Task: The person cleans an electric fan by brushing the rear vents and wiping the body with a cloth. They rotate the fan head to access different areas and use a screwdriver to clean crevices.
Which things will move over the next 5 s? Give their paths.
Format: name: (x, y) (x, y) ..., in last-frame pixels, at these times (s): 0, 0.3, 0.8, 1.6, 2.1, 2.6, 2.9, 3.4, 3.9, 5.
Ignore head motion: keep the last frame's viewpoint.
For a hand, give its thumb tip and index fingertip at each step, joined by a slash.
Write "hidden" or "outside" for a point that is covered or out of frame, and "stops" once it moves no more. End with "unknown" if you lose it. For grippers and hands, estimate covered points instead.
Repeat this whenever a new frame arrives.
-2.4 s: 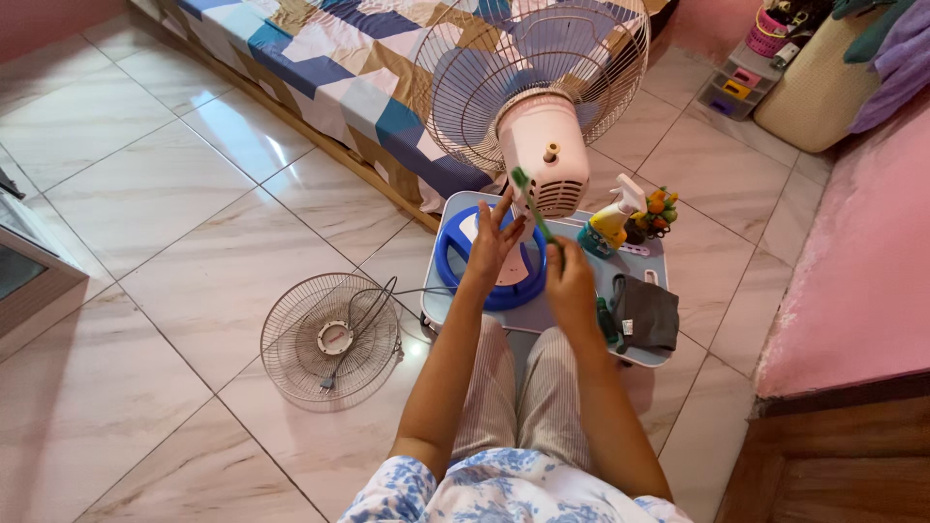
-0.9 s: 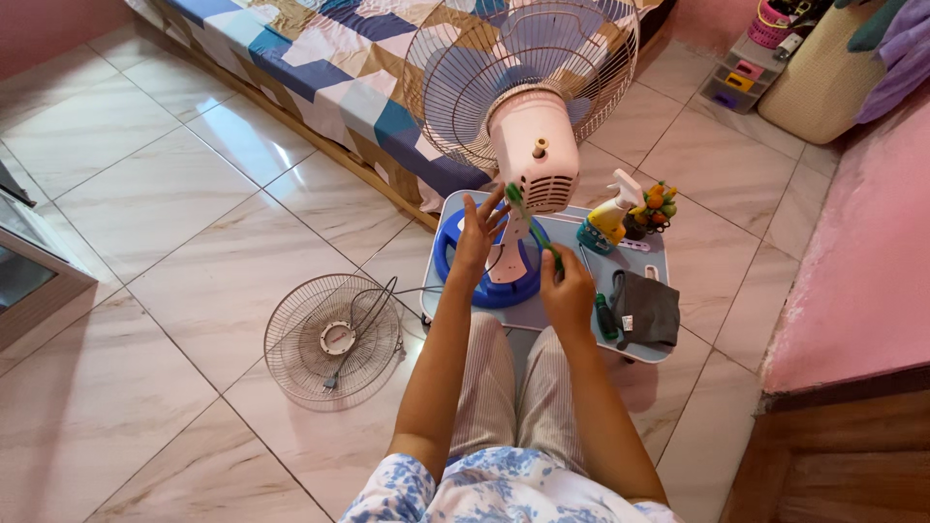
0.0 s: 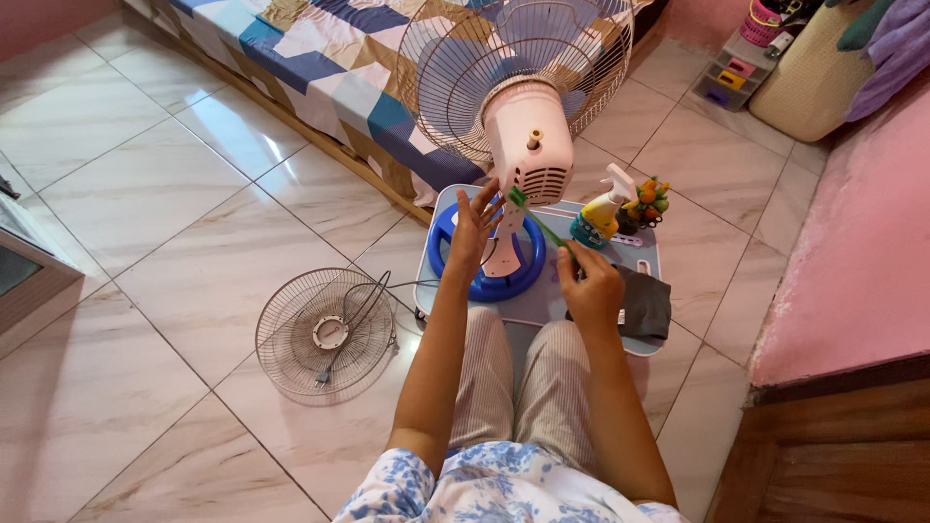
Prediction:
green toothbrush: (542, 227) (539, 235) (543, 225) (551, 196) (553, 202) (551, 204) (566, 217) (589, 236) (599, 257) (562, 286)
left hand: (459, 192)/(495, 181) (458, 191)/(495, 181) (457, 194)/(498, 186) (464, 195)/(501, 185) (466, 193)/(505, 186) (519, 230)/(516, 215) (551, 251)/(554, 237) (578, 266)/(577, 250) (589, 277)/(589, 266) (566, 291)/(565, 288)
right hand: (562, 250)/(567, 242) (555, 254)/(560, 247) (558, 247)/(563, 240) (564, 218)/(571, 213) (565, 224)/(569, 218) (568, 239)/(563, 223) (572, 242)/(569, 235) (591, 255)/(589, 252) (601, 273)/(601, 267) (561, 286)/(561, 286)

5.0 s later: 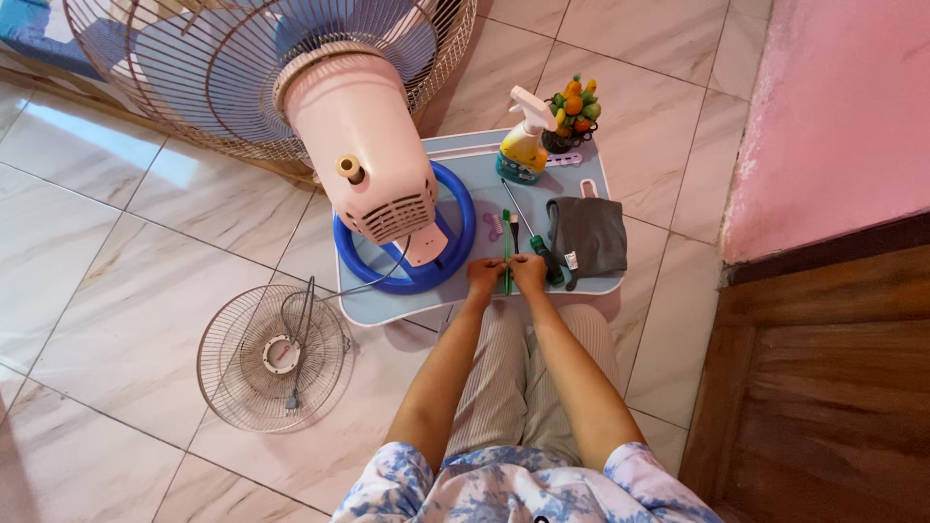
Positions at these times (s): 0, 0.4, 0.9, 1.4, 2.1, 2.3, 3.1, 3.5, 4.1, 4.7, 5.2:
dark gray cloth: (587, 237) (587, 237) (587, 237) (584, 229) (605, 192) (608, 176) (366, 173) (362, 162) (372, 116) (317, 125) (345, 150)
white and blue electric fan: (356, 138) (356, 138) (356, 138) (356, 138) (356, 138) (356, 138) (356, 138) (356, 138) (349, 121) (366, 113) (335, 125)
left hand: (512, 256)/(512, 252) (505, 255)/(504, 250) (535, 226)/(533, 222) (572, 232)/(559, 198) (578, 201)/(565, 165) (576, 186)/(559, 145) (325, 184)/(269, 141) (341, 140)/(330, 97) (321, 163)/(296, 116) (368, 176)/(344, 136) (318, 174)/(302, 121)
right hand: (506, 251)/(506, 251) (505, 250)/(507, 245) (564, 224)/(566, 219) (596, 229)/(624, 221) (635, 205)/(645, 193) (641, 192)/(654, 177) (442, 150)/(443, 112) (356, 145)/(367, 88) (425, 47)/(428, 88) (348, 122)/(365, 90) (359, 186)/(391, 135)

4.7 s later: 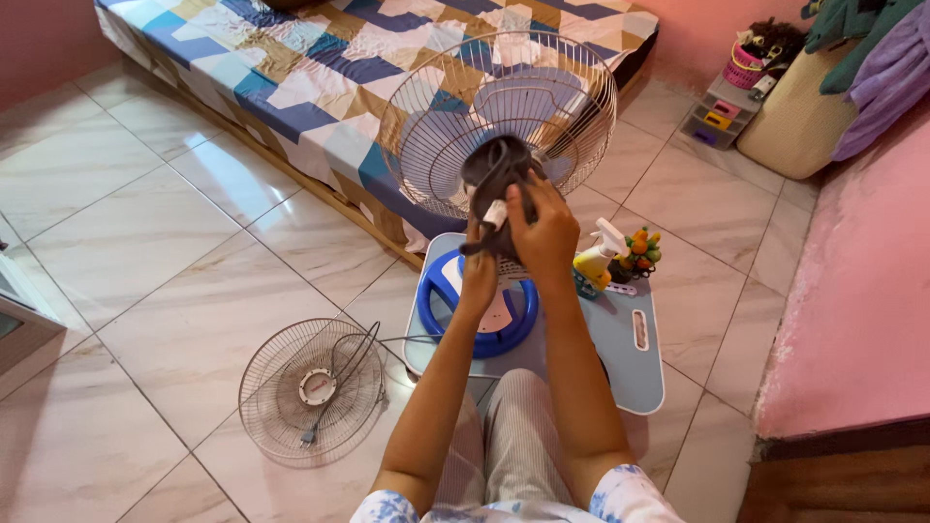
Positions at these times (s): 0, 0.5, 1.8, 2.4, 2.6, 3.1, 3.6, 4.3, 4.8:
dark gray cloth: (501, 185) (514, 202) (500, 198) (504, 187) (493, 189) (514, 188) (533, 212) (500, 212) (497, 213)
left hand: (487, 235)/(478, 205) (470, 219)/(466, 186) (463, 227)/(469, 201) (480, 232)/(463, 201) (477, 233)/(462, 204) (483, 233)/(462, 201) (466, 225)/(462, 196) (459, 247)/(437, 208) (507, 228)/(482, 190)
right hand: (512, 189)/(522, 175) (501, 232)/(534, 204) (500, 201)/(506, 188) (495, 193)/(514, 167) (488, 187)/(502, 175) (531, 191)/(532, 171) (513, 239)/(534, 213) (497, 233)/(521, 193) (533, 223)/(550, 188)

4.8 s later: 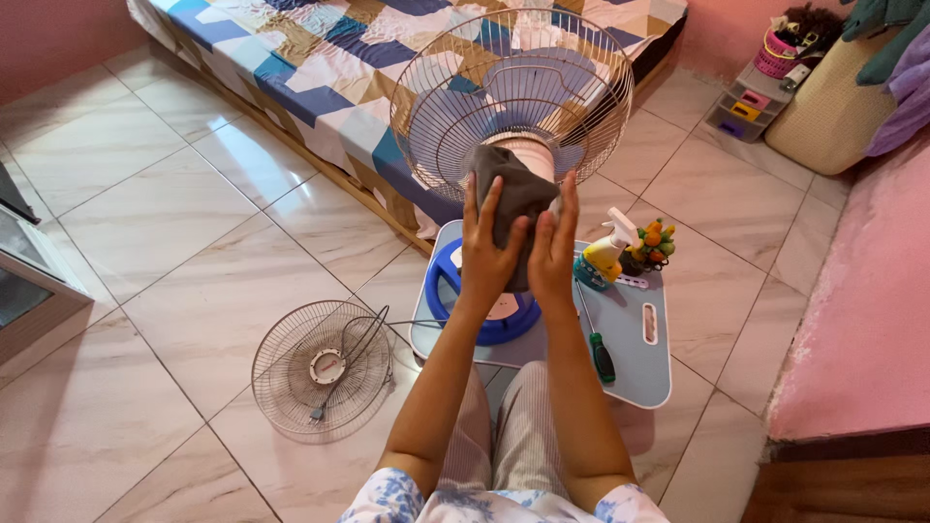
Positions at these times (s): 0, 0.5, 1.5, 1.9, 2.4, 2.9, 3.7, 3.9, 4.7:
dark gray cloth: (511, 203) (485, 191) (483, 221) (495, 267) (505, 277) (527, 253) (543, 221) (544, 235) (554, 287)
left hand: (522, 219)/(497, 179) (465, 196)/(468, 166) (479, 227)/(460, 201) (473, 249)/(475, 236) (482, 265)/(477, 253) (498, 252)/(457, 226) (500, 228)/(478, 196) (498, 228)/(477, 197) (524, 278)/(494, 251)
right hand: (549, 214)/(568, 179) (533, 215)/(536, 184) (542, 212)/(537, 180) (546, 215)/(557, 177) (511, 307)/(530, 275) (566, 241)/(575, 224) (562, 206)/(582, 179) (577, 213)/(578, 190) (580, 260)/(564, 240)

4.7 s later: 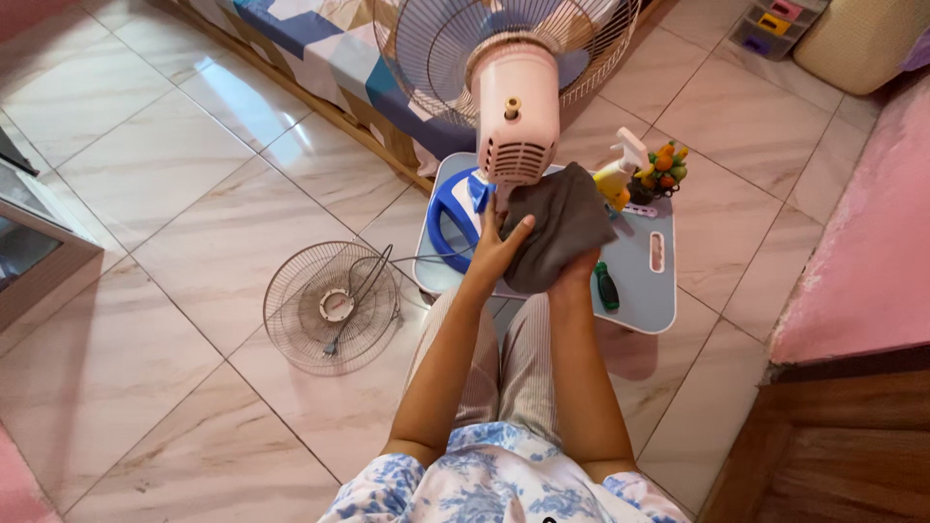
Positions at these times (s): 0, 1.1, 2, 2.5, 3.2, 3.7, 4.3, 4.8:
dark gray cloth: (558, 227) (475, 287) (475, 319) stops
left hand: (528, 219)/(497, 191) (456, 268)/(437, 270) (456, 192)/(441, 165) (498, 154)/(483, 119) (500, 153)/(479, 118) (492, 153)/(478, 118) (521, 176)/(472, 114) (505, 170)/(456, 118)
right hand: (588, 198)/(572, 178) (504, 266)/(512, 271) (556, 188)/(560, 172) (554, 155)/(570, 121) (559, 149)/(565, 120) (552, 150)/(568, 121) (540, 157)/(565, 119) (543, 155)/(549, 124)

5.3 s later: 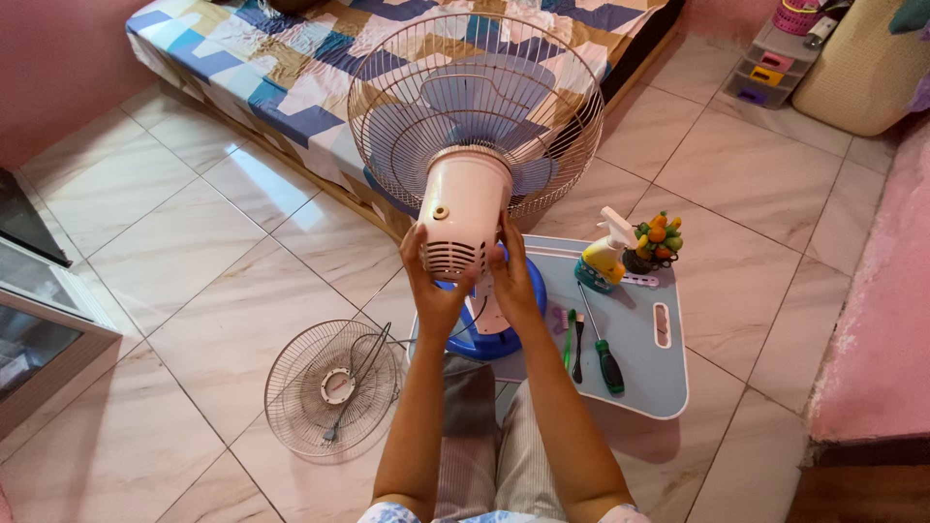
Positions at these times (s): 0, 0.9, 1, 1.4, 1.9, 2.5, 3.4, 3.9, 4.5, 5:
white and blue electric fan: (464, 200) (459, 205) (459, 203) (461, 208) (457, 205) (439, 210) (435, 206) (436, 208) (448, 211) (456, 218)
left hand: (477, 266)/(417, 224) (499, 262)/(424, 228) (498, 262)/(423, 229) (495, 267)/(423, 230) (486, 256)/(402, 221) (451, 260)/(376, 223) (447, 254)/(374, 225) (448, 258)/(370, 231) (355, 208)/(406, 182) (387, 207)/(428, 187)
right hand: (495, 250)/(504, 215) (531, 184)/(590, 153) (527, 183)/(598, 146) (530, 186)/(605, 140) (530, 195)/(607, 163) (518, 215)/(602, 193) (515, 225)/(591, 206) (515, 219)/(605, 204) (499, 239)/(521, 214) (499, 230)/(508, 205)

